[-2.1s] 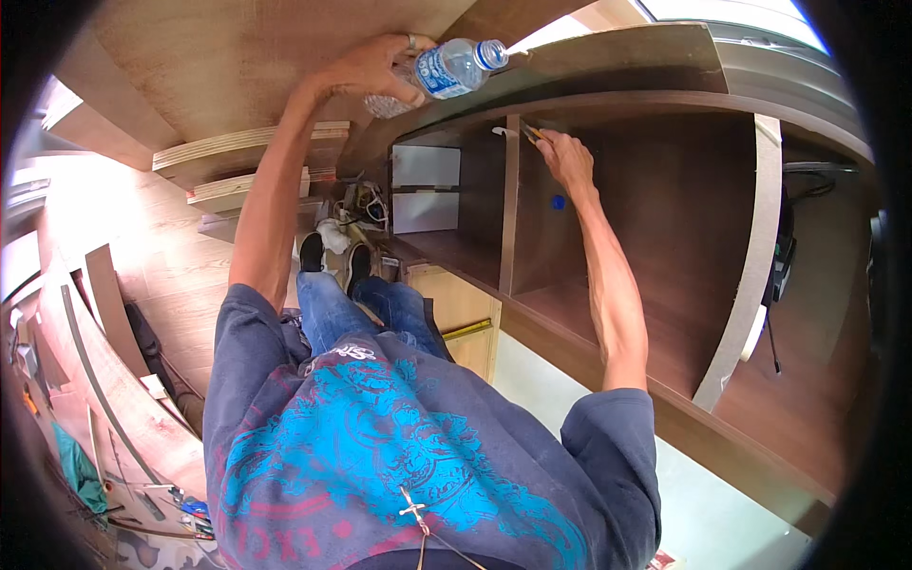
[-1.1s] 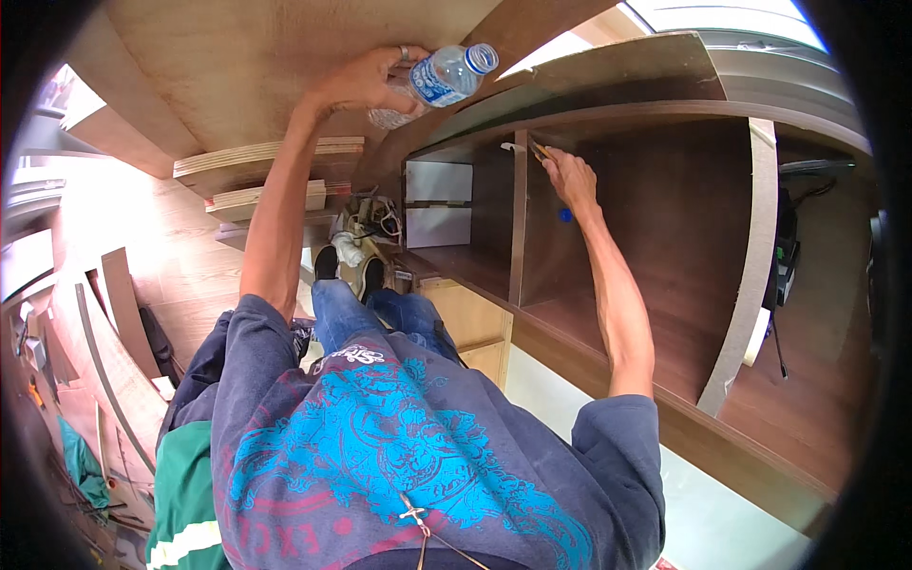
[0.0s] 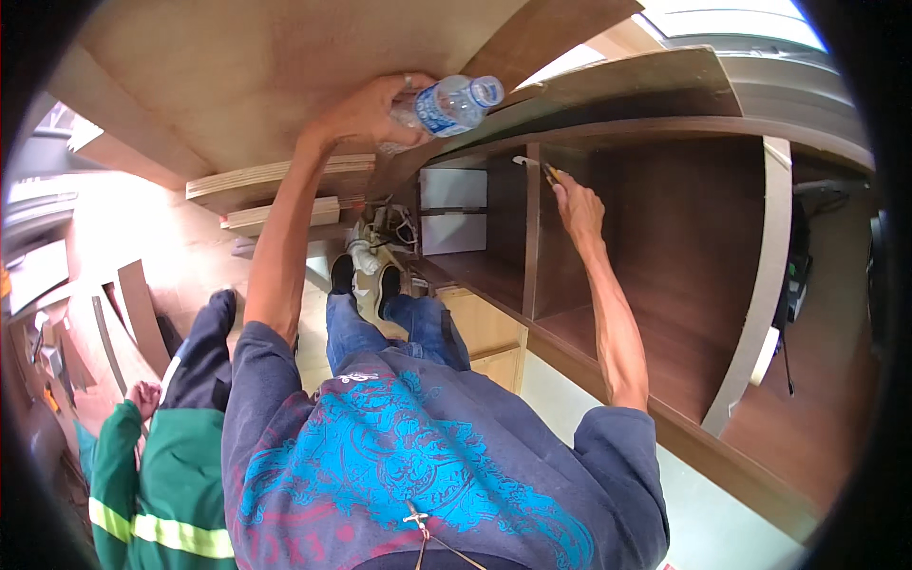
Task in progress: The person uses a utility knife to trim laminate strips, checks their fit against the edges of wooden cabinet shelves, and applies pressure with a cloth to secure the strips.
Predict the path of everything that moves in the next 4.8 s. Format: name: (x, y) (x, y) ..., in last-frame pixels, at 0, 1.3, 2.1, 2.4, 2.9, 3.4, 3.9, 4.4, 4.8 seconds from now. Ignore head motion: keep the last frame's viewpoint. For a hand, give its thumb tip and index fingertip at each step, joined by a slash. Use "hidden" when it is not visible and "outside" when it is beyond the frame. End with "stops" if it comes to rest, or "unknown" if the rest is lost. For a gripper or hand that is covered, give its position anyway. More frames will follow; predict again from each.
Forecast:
clear plastic bottle with blue label: (442, 110) hidden (503, 163) (518, 162) (531, 170) (529, 162) (526, 153) (529, 155) (574, 205)
yellow utility knife: (553, 177) (582, 284) (602, 333) (604, 341) (613, 336) (611, 320) (600, 327) (599, 327) (599, 351)
left hand: (424, 140)/(437, 94) (545, 171)/(568, 143) (488, 185)/(522, 139) (499, 175)/(539, 144) (519, 180)/(546, 163) (515, 175)/(544, 155) (510, 162)/(538, 147) (511, 163)/(545, 146) (553, 207)/(596, 191)
right hand: (559, 185)/(559, 170) (572, 297)/(579, 283) (593, 352)/(594, 326) (595, 361)/(594, 334) (594, 366)/(593, 342) (592, 354)/(590, 328) (590, 347)/(592, 322) (589, 349)/(588, 324) (593, 371)/(599, 352)

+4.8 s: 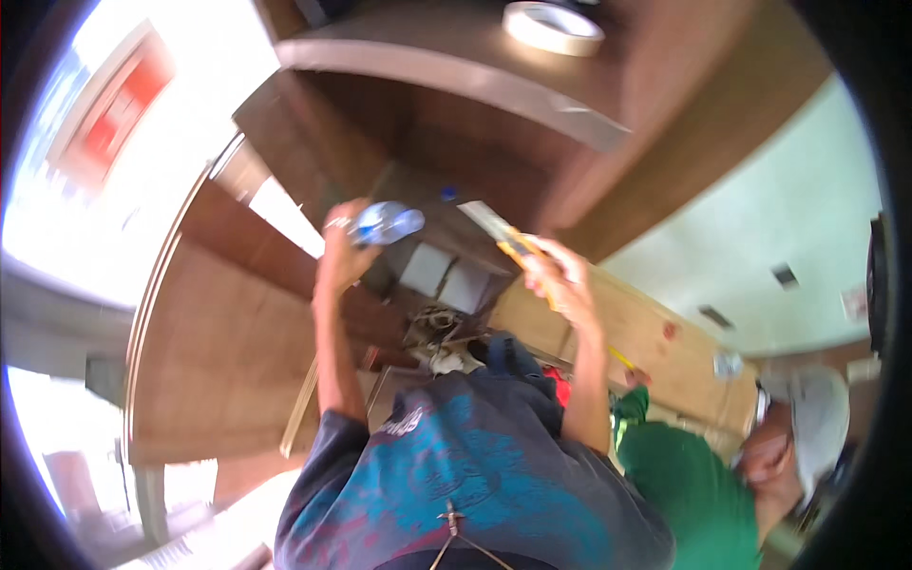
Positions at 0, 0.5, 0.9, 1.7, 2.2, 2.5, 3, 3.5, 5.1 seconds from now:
clear plastic bottle with blue label: (376, 225) (367, 241) (373, 250) (377, 260) (387, 288) (355, 288) (361, 317) (370, 328) (381, 311)
yellow utility knife: (513, 244) (469, 257) (452, 258) (453, 263) (440, 265) (421, 244) (395, 201) (394, 203) (378, 202)
left hand: (375, 243)/(367, 205) (362, 257)/(363, 224) (368, 266)/(374, 232) (367, 275)/(374, 244) (386, 305)/(372, 280) (360, 303)/(343, 281) (370, 330)/(350, 313) (376, 343)/(358, 325) (386, 331)/(367, 312)
right hand: (527, 258)/(520, 240) (483, 264)/(476, 254) (460, 260)/(458, 253) (460, 264)/(460, 260) (449, 266)/(448, 251) (431, 241)/(426, 231) (402, 203)/(403, 194) (397, 204)/(400, 196) (376, 203)/(376, 195)

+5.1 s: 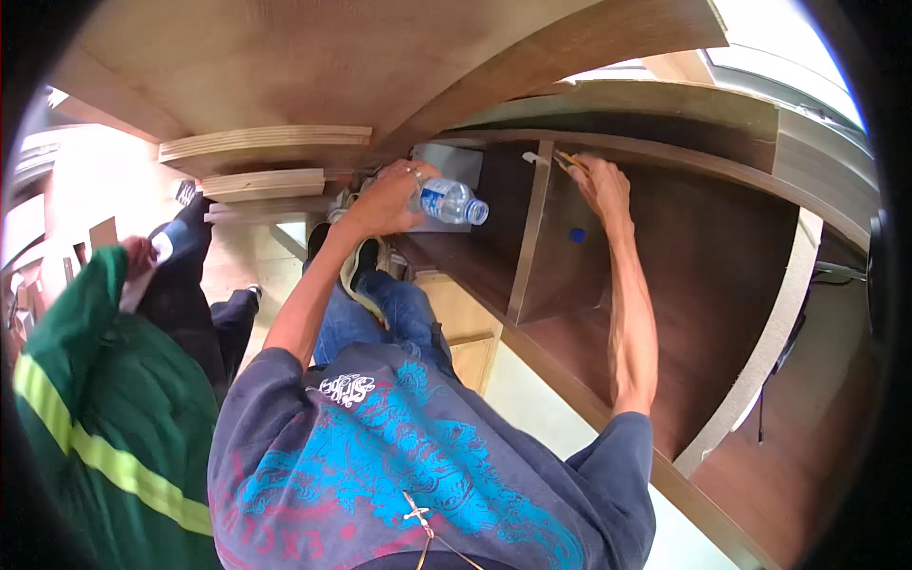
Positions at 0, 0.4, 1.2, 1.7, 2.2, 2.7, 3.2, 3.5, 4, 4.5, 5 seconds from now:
clear plastic bottle with blue label: (439, 198) (440, 191) (419, 207) (423, 212) (404, 231) (404, 246) (421, 249) (420, 259) (421, 243) (416, 232) (409, 230)
yellow utility knife: (569, 160) (565, 149) (562, 160) (564, 167) (568, 173) (563, 176) (562, 181) (564, 196) (559, 194) (555, 194) (552, 198)
left hand: (414, 212)/(429, 178) (423, 208)/(438, 173) (401, 220)/(415, 187) (405, 225)/(422, 190) (388, 242)/(402, 210) (386, 260)/(403, 227) (401, 264)/(420, 232) (399, 269)/(418, 238) (396, 254)/(421, 223) (392, 244)/(415, 213) (387, 245)/(409, 210)
right hand: (570, 161)/(574, 154) (569, 154)/(570, 146) (574, 165)/(577, 156) (572, 171)/(575, 161) (575, 180)/(577, 169) (571, 184)/(574, 175) (568, 191)/(572, 180) (569, 203)/(571, 192) (566, 204)/(568, 193) (563, 204)/(567, 192) (561, 210)/(563, 197)

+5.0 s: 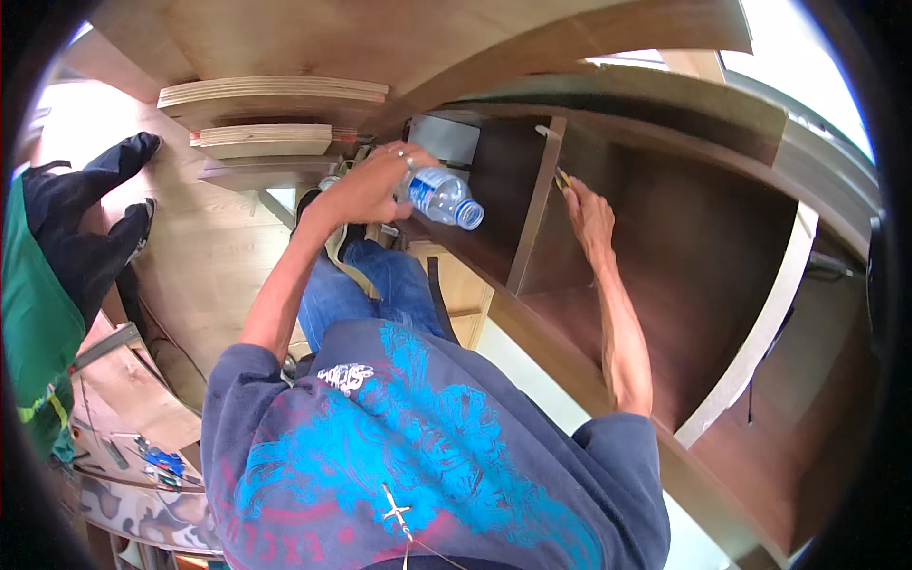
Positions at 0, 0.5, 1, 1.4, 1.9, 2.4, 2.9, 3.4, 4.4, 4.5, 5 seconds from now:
clear plastic bottle with blue label: (432, 191) (442, 207) (425, 249) (431, 242) (427, 240) (477, 208) (632, 204) stops
yellow utility knife: (563, 181) (560, 192) (559, 199) (558, 209) (558, 214) (620, 250) (552, 315) (539, 299) (564, 224) (574, 212) (582, 168)
brown laminate edge strip: (537, 205) (537, 205) (537, 205) (537, 205) (537, 205) (537, 205) (537, 205) (537, 205) (518, 205) stops
left hand: (406, 204)/(434, 170) (416, 216)/(448, 182) (405, 247)/(434, 213) (409, 240)/(439, 206) (404, 240)/(434, 205) (455, 218)/(477, 184) (607, 214)/(626, 184) (599, 192)/(608, 156) (544, 115)/(533, 106) (543, 114)/(534, 105) (546, 113)/(542, 111)
right hand: (571, 193)/(573, 182) (568, 206)/(570, 196) (567, 211)/(569, 199) (565, 223)/(569, 211) (561, 223)/(566, 212) (622, 270)/(629, 256) (546, 335)/(553, 323) (532, 318)/(537, 307) (564, 241)/(567, 232) (573, 219)/(578, 209) (584, 174)/(587, 170)

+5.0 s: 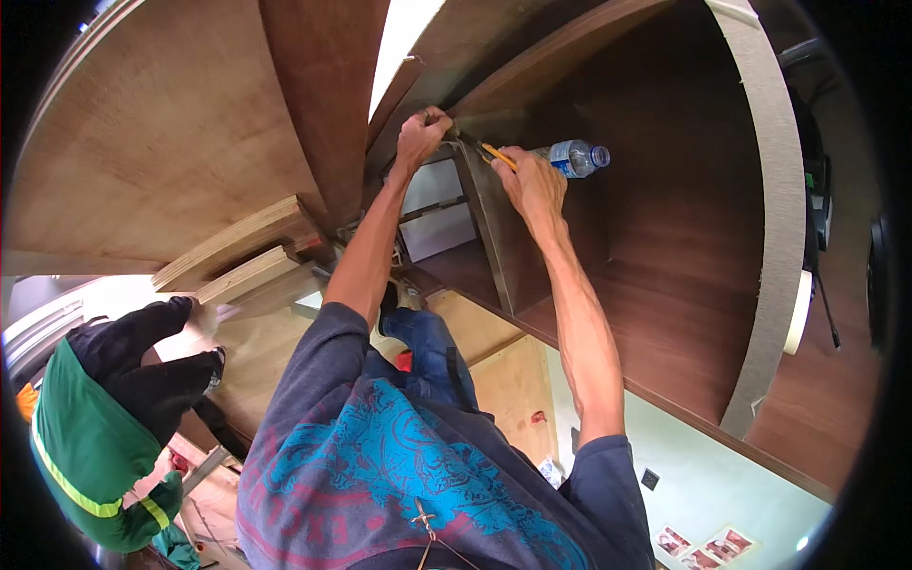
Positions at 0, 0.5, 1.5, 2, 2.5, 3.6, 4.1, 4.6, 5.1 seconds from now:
clear plastic bottle with blue label: (567, 160) (567, 160) (567, 160) (567, 160) (567, 160) (567, 160) (556, 154) (553, 142) (497, 266)
yellow utility knife: (494, 154) (470, 134) (477, 132) (488, 182) (506, 195) (544, 255) (470, 343) (481, 371) (478, 393)
left hand: (445, 121)/(445, 121) (441, 120)/(447, 122) (437, 140)/(435, 137) (420, 150)/(419, 147) (408, 172)/(406, 168) (407, 146)/(406, 136) (543, 167)/(543, 117) (548, 156)/(540, 119) (488, 256)/(492, 216)
right hand: (498, 160)/(504, 152) (478, 139)/(486, 133) (485, 138)/(485, 124) (500, 181)/(500, 176) (518, 205)/(519, 191) (549, 276)/(559, 257) (466, 365)/(460, 356) (473, 382)/(473, 374) (470, 408)/(473, 396)

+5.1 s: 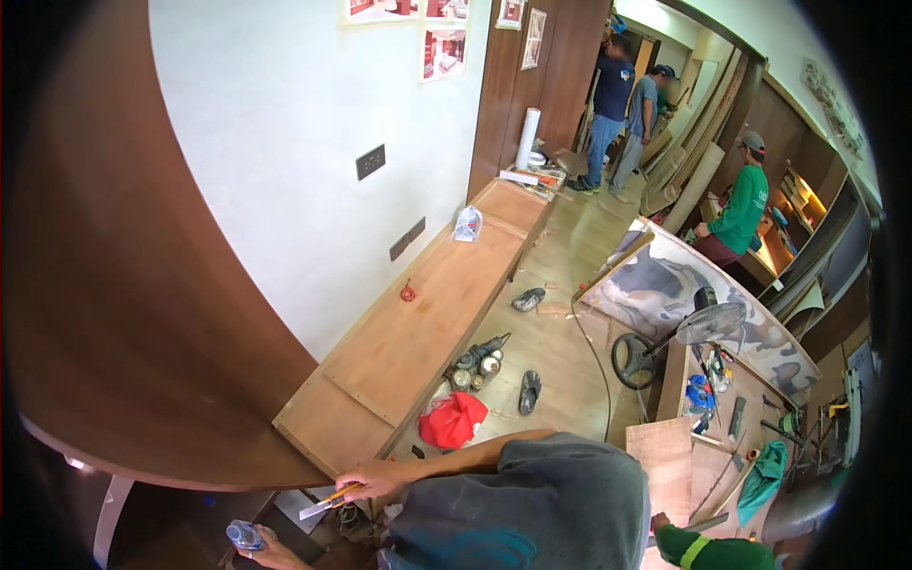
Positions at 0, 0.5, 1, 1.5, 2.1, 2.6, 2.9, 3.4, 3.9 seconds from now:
clear plastic bottle with blue label: (247, 537) (255, 518) (252, 531) (218, 545) outside outside outside (218, 569) outside
yellow utility knife: (333, 499) (341, 487) (330, 502) (304, 506) (270, 535) (267, 533) (269, 528) (276, 522) (278, 522)
left hand: (254, 528)/(234, 537) (264, 513)/(238, 516) (266, 526)/(241, 519) (242, 532)/(216, 515) (233, 546)/(215, 531) (233, 547)/(219, 532) (233, 548)/(220, 529) (239, 544)/(228, 526) (244, 545)/(233, 527)
right hand: (348, 499)/(343, 494) (354, 490)/(351, 488) (346, 513)/(329, 497) (327, 522)/(313, 501) (280, 538)/(271, 524) (273, 535)/(268, 526) (274, 529)/(271, 522) (280, 525)/(278, 516) (282, 520)/(280, 513)

